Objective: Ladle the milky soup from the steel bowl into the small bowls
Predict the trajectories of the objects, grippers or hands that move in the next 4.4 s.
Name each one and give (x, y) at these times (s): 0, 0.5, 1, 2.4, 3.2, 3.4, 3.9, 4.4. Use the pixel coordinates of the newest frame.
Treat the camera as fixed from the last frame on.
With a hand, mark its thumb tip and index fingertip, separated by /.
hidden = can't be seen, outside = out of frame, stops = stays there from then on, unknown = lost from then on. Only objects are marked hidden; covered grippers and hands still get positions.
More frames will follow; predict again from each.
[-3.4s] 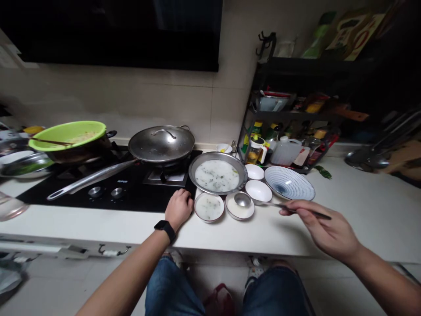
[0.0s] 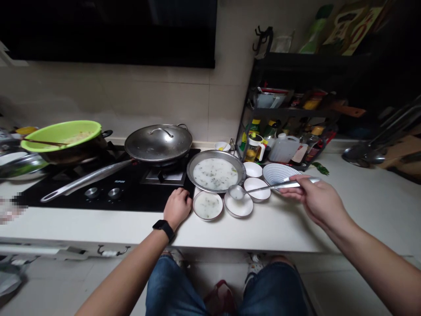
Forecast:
long-handled steel ladle: (271, 187) (234, 160) (255, 172) (257, 167) (283, 193) (270, 209) (267, 202) (260, 168)
right hand: (293, 176)/(291, 178) (243, 154)/(241, 157) (269, 179)/(260, 175) (271, 156)/(269, 162) (306, 200)/(294, 194) (288, 219)/(276, 216) (288, 188)/(283, 196) (277, 156)/(273, 162)

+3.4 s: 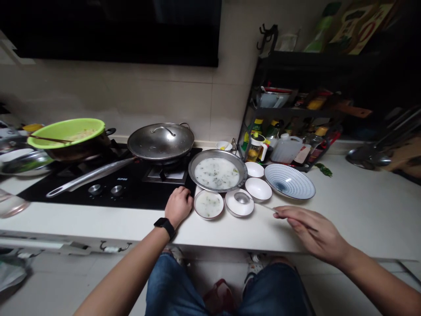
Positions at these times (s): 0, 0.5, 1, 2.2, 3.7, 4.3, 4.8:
long-handled steel ladle: (271, 209) (268, 202) (261, 168) (258, 209) (237, 167) (269, 206) (267, 203)
right hand: (289, 220)/(277, 216) (290, 189)/(285, 196) (279, 156)/(275, 162) (277, 222)/(265, 219) (241, 178)/(233, 176) (287, 214)/(276, 214) (291, 191)/(286, 198)

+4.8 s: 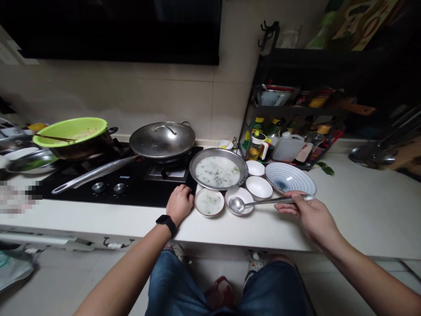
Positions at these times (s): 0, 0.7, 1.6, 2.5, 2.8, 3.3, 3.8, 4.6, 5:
long-handled steel ladle: (268, 201) (238, 162) (237, 206) (245, 165) (230, 160) (234, 171) (234, 202) (242, 190) (246, 166)
right hand: (292, 189)/(287, 197) (249, 165)/(244, 165) (254, 209)/(246, 207) (259, 153)/(259, 157) (238, 157)/(236, 158) (250, 178)/(240, 175) (250, 205)/(242, 203) (260, 178)/(259, 179) (264, 156)/(262, 156)

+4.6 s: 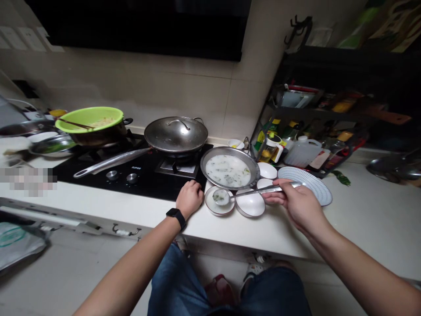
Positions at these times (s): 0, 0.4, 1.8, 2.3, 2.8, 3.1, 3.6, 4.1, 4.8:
long-handled steel ladle: (255, 191) (259, 167) (248, 200) (253, 187) (256, 162) (249, 162) (256, 179) (249, 202) (258, 181)
right hand: (275, 181)/(275, 182) (280, 159)/(278, 159) (263, 195)/(258, 197) (272, 175)/(274, 178) (272, 152)/(272, 155) (258, 160)/(258, 159) (277, 184)/(267, 181) (268, 196)/(260, 199) (281, 172)/(280, 172)

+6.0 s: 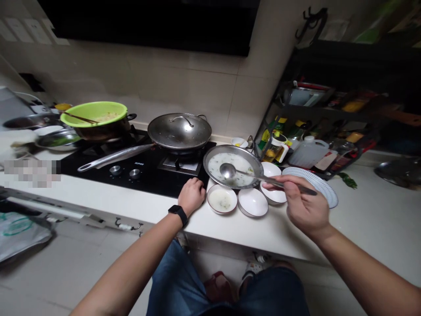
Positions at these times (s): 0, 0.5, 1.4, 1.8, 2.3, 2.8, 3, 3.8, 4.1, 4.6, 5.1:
long-handled steel ladle: (261, 178) (252, 200) (262, 167) (245, 156) (252, 168) (250, 201) (251, 199) (263, 179) (268, 164) (254, 168) (252, 200)
right hand: (278, 183)/(274, 180) (268, 196)/(262, 197) (284, 159)/(284, 161) (255, 150)/(253, 152) (262, 177)/(255, 173) (268, 202)/(260, 200) (268, 194)/(261, 195) (284, 168)/(285, 173) (284, 155)/(283, 158) (263, 177)/(256, 175) (272, 202)/(263, 200)

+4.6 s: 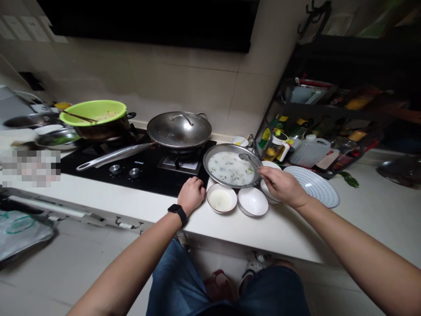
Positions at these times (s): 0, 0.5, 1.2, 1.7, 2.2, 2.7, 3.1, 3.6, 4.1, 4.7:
long-handled steel ladle: (255, 167) (253, 199) (253, 194) (268, 164) (251, 164) (263, 183) (249, 200) (254, 191) (267, 162) (266, 170)
right hand: (263, 177)/(257, 175) (273, 202)/(263, 200) (271, 182)/(272, 185) (289, 156)/(290, 158) (256, 169)/(251, 167) (288, 187)/(276, 184) (264, 198)/(258, 197) (274, 179)/(274, 183) (281, 153)/(280, 157) (278, 179)/(270, 175)

